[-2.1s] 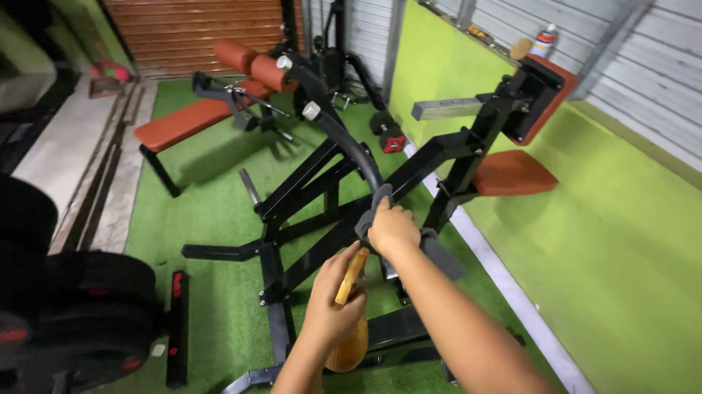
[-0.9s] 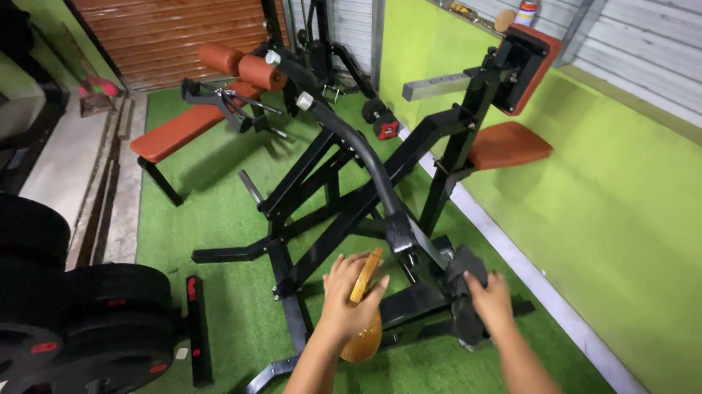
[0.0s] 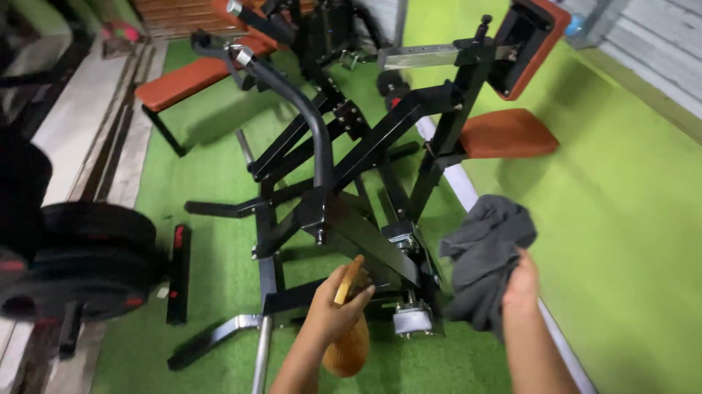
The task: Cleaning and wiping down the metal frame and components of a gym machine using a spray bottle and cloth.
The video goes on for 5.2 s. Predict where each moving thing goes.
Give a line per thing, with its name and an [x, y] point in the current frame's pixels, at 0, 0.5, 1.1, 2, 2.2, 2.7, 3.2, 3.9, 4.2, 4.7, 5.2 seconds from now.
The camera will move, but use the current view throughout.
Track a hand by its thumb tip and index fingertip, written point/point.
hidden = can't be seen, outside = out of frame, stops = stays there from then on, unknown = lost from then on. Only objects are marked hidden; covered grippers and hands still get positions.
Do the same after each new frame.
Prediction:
orange spray bottle: [347, 331] [350, 294] [293, 297] [303, 288] [318, 285] [332, 286] [328, 304] [232, 268] [207, 261] [198, 275] [197, 294]
dark gray cloth: [485, 260] [387, 242] [317, 238] [331, 234] [369, 296] [336, 239] [385, 300] [232, 186] [269, 199] [268, 196] [347, 244]
left hand: [371, 290]/[356, 267] [351, 243]/[338, 244] [294, 279]/[257, 225] [295, 274]/[257, 230] [312, 284]/[277, 238] [333, 280]/[321, 244] [326, 292]/[313, 259] [228, 250]/[206, 220] [208, 233]/[191, 203] [206, 249]/[191, 220] [205, 268]/[191, 247]
right hand: [515, 242]/[495, 234] [395, 241]/[384, 238] [320, 245]/[326, 233] [331, 244]/[337, 236] [375, 278]/[379, 268] [341, 256]/[335, 237] [396, 275]/[396, 271] [239, 202]/[235, 169] [263, 210]/[249, 194] [275, 203]/[270, 186] [331, 228]/[324, 211]

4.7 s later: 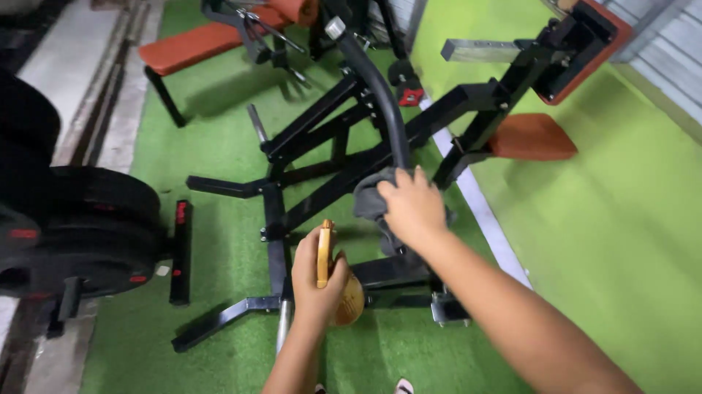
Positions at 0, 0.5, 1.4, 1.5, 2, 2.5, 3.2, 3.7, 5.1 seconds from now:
orange spray bottle: [338, 282] [317, 297] [323, 299] [327, 298] [329, 298] [348, 298] [390, 298] [445, 306] [467, 309]
dark gray cloth: [381, 200] [421, 244] [430, 287] [431, 290] [413, 274] [428, 297] [432, 255] [453, 261] [438, 234]
left hand: [342, 256]/[326, 226] [319, 271]/[303, 249] [332, 294]/[327, 266] [335, 293]/[329, 266] [336, 291]/[330, 263] [354, 292]/[351, 260] [399, 291]/[398, 267] [451, 300]/[445, 279] [475, 305]/[472, 280]
right hand: [389, 208]/[381, 190] [403, 227]/[395, 210] [427, 290]/[417, 275] [426, 297]/[417, 283] [412, 268]/[405, 249] [429, 309]/[420, 293] [415, 268]/[426, 250] [445, 271]/[460, 251] [439, 236]/[431, 241]

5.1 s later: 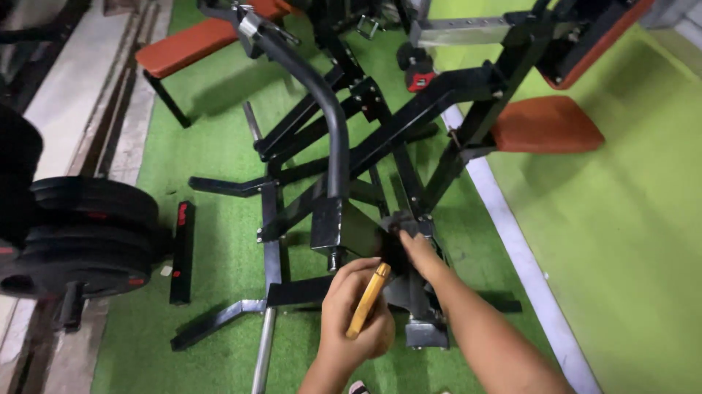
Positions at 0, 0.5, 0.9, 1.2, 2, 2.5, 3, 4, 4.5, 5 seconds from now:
orange spray bottle: [370, 311] [398, 295] [447, 242] [455, 237] [442, 219] [431, 208] [441, 215] [436, 214] [433, 194] [430, 192]
dark gray cloth: [401, 230] [362, 209] [427, 229] [425, 193] [414, 238] [425, 240] [387, 202] [432, 242] [413, 205] [401, 215]
left hand: [381, 307]/[378, 280] [401, 288]/[397, 260] [443, 235]/[428, 213] [449, 227]/[435, 215] [439, 214]/[425, 197] [421, 197]/[407, 189] [428, 205]/[414, 194] [422, 204]/[411, 196] [425, 186]/[412, 182] [422, 186]/[409, 181]
right hand: [401, 232]/[397, 237] [358, 211]/[349, 209] [417, 233]/[410, 233] [422, 178]/[412, 187] [393, 210]/[393, 227] [412, 230]/[408, 233] [373, 185]/[363, 199] [415, 231]/[422, 236] [424, 204]/[404, 187] [385, 212]/[380, 207]

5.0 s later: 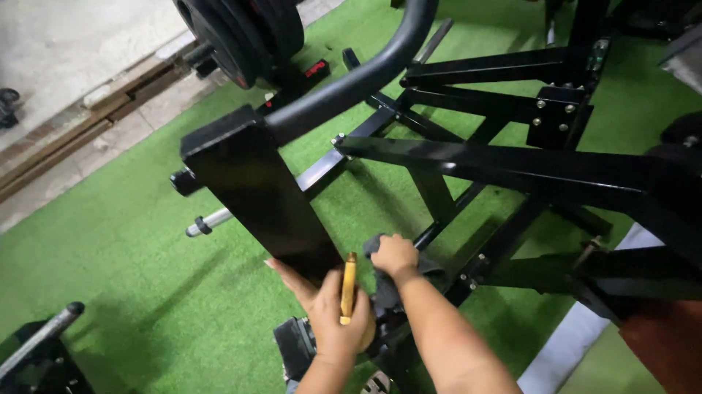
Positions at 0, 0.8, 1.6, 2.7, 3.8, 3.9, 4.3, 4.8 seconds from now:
orange spray bottle: [354, 306] [353, 317] [417, 351] [404, 333] [373, 363] [365, 367] [338, 363] [323, 365]
dark gray cloth: [393, 276] [396, 290] [454, 341] [437, 266] [452, 284] [404, 281] [391, 288] [355, 139]
left hand: [361, 288]/[345, 267] [359, 290]/[344, 273] [421, 348]/[418, 307] [420, 332]/[407, 296] [381, 357]/[372, 329] [373, 355]/[366, 335] [347, 355]/[340, 330] [331, 355]/[323, 329]
right hand: [379, 257]/[386, 247] [399, 259]/[406, 256] [479, 324]/[470, 320] [427, 248]/[438, 236] [465, 263]/[471, 243] [415, 265]/[418, 257] [388, 300]/[418, 278] [325, 162]/[387, 115]

